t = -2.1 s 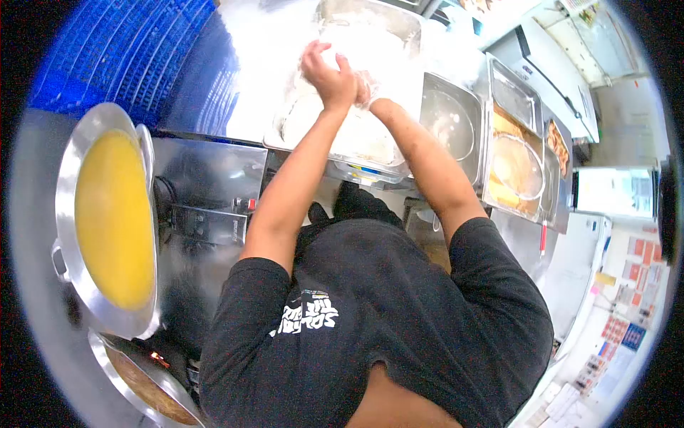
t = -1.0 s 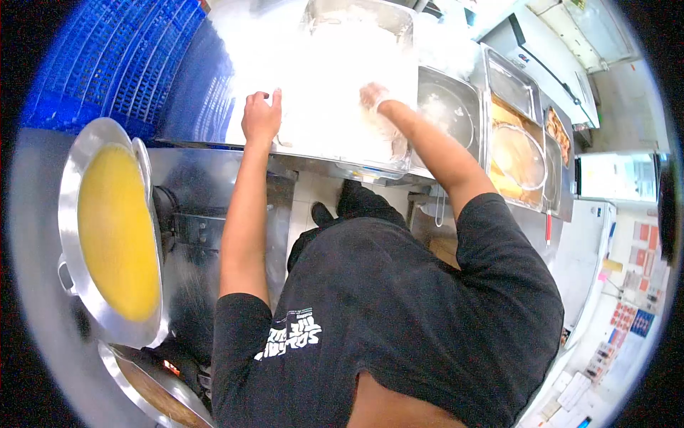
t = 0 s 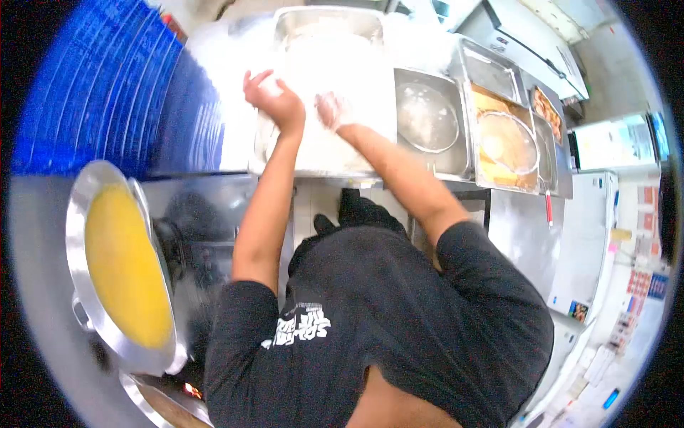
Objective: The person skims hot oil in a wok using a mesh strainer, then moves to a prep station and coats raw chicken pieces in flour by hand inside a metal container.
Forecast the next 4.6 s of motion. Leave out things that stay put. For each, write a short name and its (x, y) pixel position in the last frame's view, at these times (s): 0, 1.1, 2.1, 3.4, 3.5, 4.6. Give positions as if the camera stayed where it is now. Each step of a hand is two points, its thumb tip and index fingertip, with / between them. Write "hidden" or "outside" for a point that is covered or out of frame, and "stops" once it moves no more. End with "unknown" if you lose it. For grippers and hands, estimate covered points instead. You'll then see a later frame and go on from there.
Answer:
left hand: (288, 81)/(276, 74) (258, 113)/(248, 121) (255, 115)/(246, 123) (255, 116)/(245, 120) (253, 114)/(243, 116) (249, 114)/(241, 118)
right hand: (317, 106)/(318, 107) (320, 160)/(308, 139) (320, 107)/(318, 96) (345, 104)/(345, 96) (343, 99)/(343, 96) (426, 78)/(423, 78)

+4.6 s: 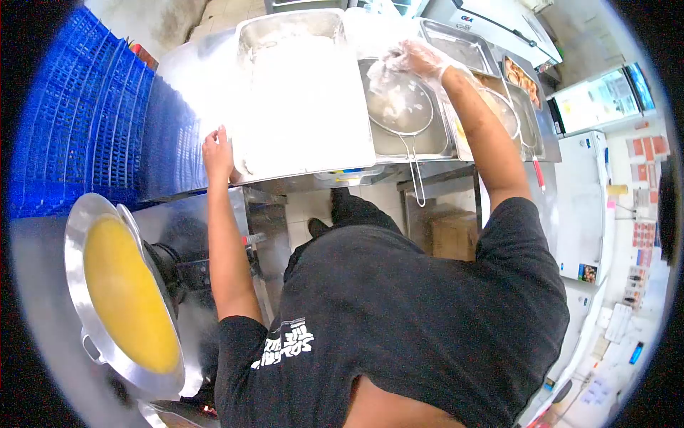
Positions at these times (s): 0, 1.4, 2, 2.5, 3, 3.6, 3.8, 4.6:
left hand: (223, 126)/(216, 132) (232, 132)/(223, 137) (232, 134)/(223, 139) (232, 134)/(223, 139) (231, 134)/(223, 138) (231, 134)/(223, 139) (232, 134)/(223, 138) (259, 88)/(248, 82)
right hand: (387, 61)/(384, 62) (288, 146)/(283, 139) (302, 123)/(298, 117) (310, 102)/(311, 96) (309, 128)/(311, 122) (303, 116)/(304, 111) (312, 96)/(307, 90) (277, 107)/(272, 95)

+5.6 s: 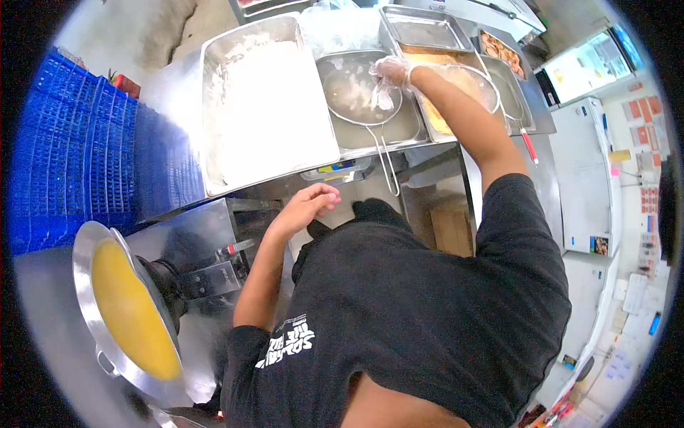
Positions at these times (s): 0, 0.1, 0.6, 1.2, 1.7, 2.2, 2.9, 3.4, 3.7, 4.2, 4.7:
wire-handled mesh strainer: (364, 94) (364, 94) (364, 94) (367, 88) (365, 90) (369, 88) (371, 76) (369, 66) (374, 64) (377, 70) (379, 51)
batch of floured chicken pieces: (367, 93) (369, 93) (372, 93) (372, 85) (366, 85) (371, 86) (381, 66) (385, 65) (393, 64) (400, 71) (409, 49)
left hand: (332, 195)/(337, 194) (340, 193)/(344, 193) (391, 152)/(393, 158) (398, 153)/(398, 164) (404, 152)/(393, 163) (414, 160)/(401, 157) (410, 153)/(400, 158) (414, 145)/(402, 151) (418, 140)/(408, 147) (419, 141)/(408, 143) (435, 139)/(418, 140)
right hand: (377, 79)/(378, 79) (375, 76)/(378, 77) (341, 54)/(336, 48) (256, 119)/(252, 113) (260, 109)/(264, 107) (262, 109)/(261, 108) (274, 89)/(260, 85) (467, 81)/(463, 79) (455, 107)/(455, 103) (453, 108)/(451, 104) (451, 111)/(450, 106)

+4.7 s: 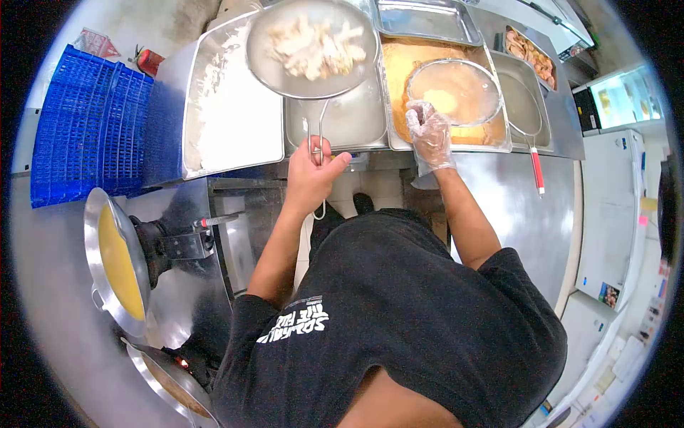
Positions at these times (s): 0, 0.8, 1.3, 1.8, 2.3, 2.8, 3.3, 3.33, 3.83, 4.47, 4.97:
wire-handled mesh strainer: (313, 48) (302, 71) (204, 102) (193, 99) (302, 62) (227, 103) (204, 75) (210, 71) (330, 78) (311, 85) (311, 85)
batch of floured chicken pieces: (314, 47) (313, 71) (213, 96) (251, 118) (251, 118) (251, 118) (251, 118) (251, 118) (251, 118) (251, 118) hidden
left hand: (343, 153)/(324, 153) (306, 160)/(299, 165) (203, 176)/(203, 181) (205, 171)/(206, 175) (293, 143)/(300, 157) (211, 183)/(207, 179) (227, 157)/(234, 157) (233, 154)/(240, 155) (333, 142)/(341, 152) (196, 153)/(199, 149) (179, 139)/(181, 139)
right hand: (412, 114)/(413, 108) (410, 114)/(411, 108) (410, 115)/(409, 109) (409, 115)/(410, 110) (411, 116)/(412, 112) (410, 116)/(411, 112) (410, 116)/(411, 113) (410, 116)/(411, 113) (409, 114)/(409, 109) (266, 138)/(269, 136) (277, 143)/(278, 141)

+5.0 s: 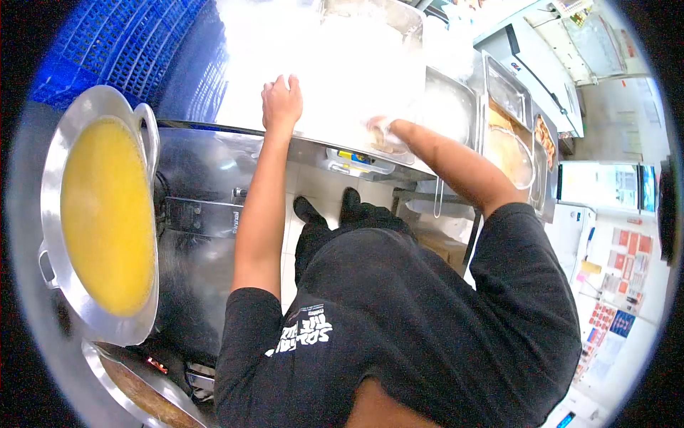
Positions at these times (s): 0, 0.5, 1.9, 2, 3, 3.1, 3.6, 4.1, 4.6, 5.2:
left hand: (296, 78)/(283, 79) (293, 84)/(280, 82) (293, 94)/(279, 98) (293, 92)/(282, 91) stops
right hand: (373, 138)/(370, 135) (368, 102)/(361, 95) (349, 86)/(340, 82) (329, 97)/(318, 93) (368, 110)/(370, 107) (371, 131)/(372, 125) (342, 87)/(340, 79) (307, 102)/(308, 97) (329, 117)/(319, 108) (350, 95)/(344, 86)

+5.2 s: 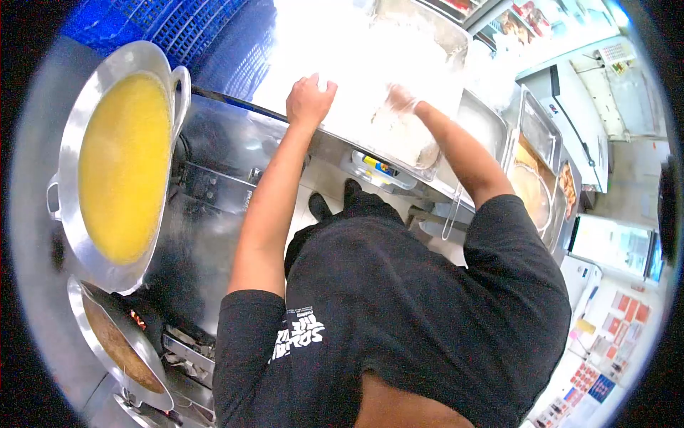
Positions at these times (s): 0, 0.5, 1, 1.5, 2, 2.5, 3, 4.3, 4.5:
right hand: (385, 103)/(381, 93) (382, 120)/(383, 115) (388, 146)/(391, 146) (363, 101)/(368, 95) (366, 112)/(366, 98) (371, 129)/(359, 109) (407, 126)/(402, 120) (351, 130)/(348, 114) (387, 104)/(382, 94)

